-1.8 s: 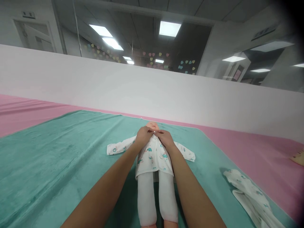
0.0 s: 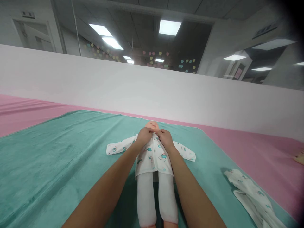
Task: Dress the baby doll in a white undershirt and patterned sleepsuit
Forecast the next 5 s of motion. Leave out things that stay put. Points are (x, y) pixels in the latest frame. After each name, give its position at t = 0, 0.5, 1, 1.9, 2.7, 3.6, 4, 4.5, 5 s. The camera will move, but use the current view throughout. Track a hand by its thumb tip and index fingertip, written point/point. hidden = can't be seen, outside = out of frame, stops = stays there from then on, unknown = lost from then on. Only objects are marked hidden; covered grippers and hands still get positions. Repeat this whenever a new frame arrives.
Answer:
left hand: (151, 133)/(156, 133) (150, 133)/(153, 132) (151, 142)/(153, 140) (152, 144)/(158, 142) (150, 145)/(155, 144) stops
right hand: (159, 133)/(156, 135) (156, 133)/(157, 135) (157, 146)/(157, 143) (160, 144)/(160, 144) (160, 147)/(162, 145) (163, 144)/(160, 143) (162, 144)/(161, 144) (164, 145)/(162, 141) (162, 144)/(161, 142)

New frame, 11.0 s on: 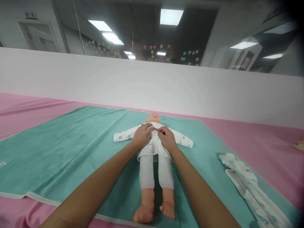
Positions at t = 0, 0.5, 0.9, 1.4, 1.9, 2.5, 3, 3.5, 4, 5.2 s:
left hand: (149, 132)/(156, 129) (150, 131)/(155, 132) (150, 132)/(155, 133) (151, 133)/(157, 135) (151, 133)/(157, 134) (150, 132)/(156, 131) (150, 132)/(157, 127) (150, 132)/(156, 128) (149, 132)/(155, 130) (153, 142)/(158, 140)
right hand: (161, 132)/(157, 132) (161, 132)/(158, 132) (161, 132)/(158, 132) (162, 133)/(156, 132) (162, 132)/(158, 131) (163, 132)/(158, 131) (163, 132)/(159, 130) (160, 132)/(156, 132) (151, 138)/(158, 137) (163, 140)/(160, 139)

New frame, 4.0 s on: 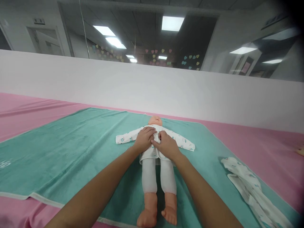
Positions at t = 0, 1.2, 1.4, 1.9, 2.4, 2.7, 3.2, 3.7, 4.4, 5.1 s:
left hand: (152, 135)/(157, 133) (156, 145)/(160, 143) (155, 144)/(159, 144) (154, 143)/(161, 142) (155, 144)/(160, 142) (156, 143)/(159, 143) (157, 142)/(159, 140) (158, 141)/(159, 144) (158, 141)/(159, 141) (158, 141)/(158, 141)
right hand: (154, 140)/(160, 140) (165, 142)/(162, 141) (166, 142)/(162, 142) (164, 147)/(163, 146) (165, 144)/(163, 145) (164, 143)/(161, 142) stops

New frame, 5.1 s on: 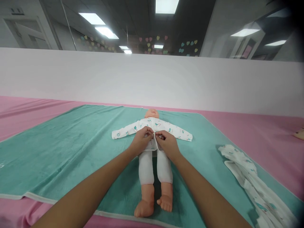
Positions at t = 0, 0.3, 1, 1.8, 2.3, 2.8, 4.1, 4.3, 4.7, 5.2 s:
left hand: (153, 134)/(154, 134) (152, 135)/(154, 135) (153, 136)/(154, 136) (152, 136)/(153, 134) (152, 137)/(154, 135) (151, 138)/(154, 136) (152, 134)/(153, 125) (151, 134)/(153, 124) (149, 135)/(154, 127) (147, 134)/(152, 127)
right hand: (158, 136)/(155, 135) (157, 137)/(155, 135) (158, 138)/(155, 135) (159, 136)/(156, 137) (159, 137)/(155, 137) (158, 139)/(154, 137) (163, 131)/(162, 126) (154, 126)/(153, 126) stops

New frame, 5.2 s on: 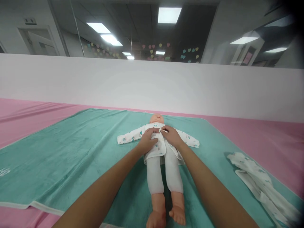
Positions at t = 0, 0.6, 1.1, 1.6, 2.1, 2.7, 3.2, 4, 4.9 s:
left hand: (155, 140)/(159, 133) (156, 139)/(163, 136) (156, 138)/(163, 135) (156, 138)/(161, 133) (157, 138)/(161, 133) (156, 136)/(159, 130) (150, 138)/(156, 139) (123, 140)/(127, 138) unknown
right hand: (162, 130)/(161, 132) (161, 126)/(162, 128) (158, 121)/(158, 125) (160, 123)/(162, 125) (161, 122)/(163, 125) (166, 121)/(167, 123) (181, 133)/(179, 126) outside unknown

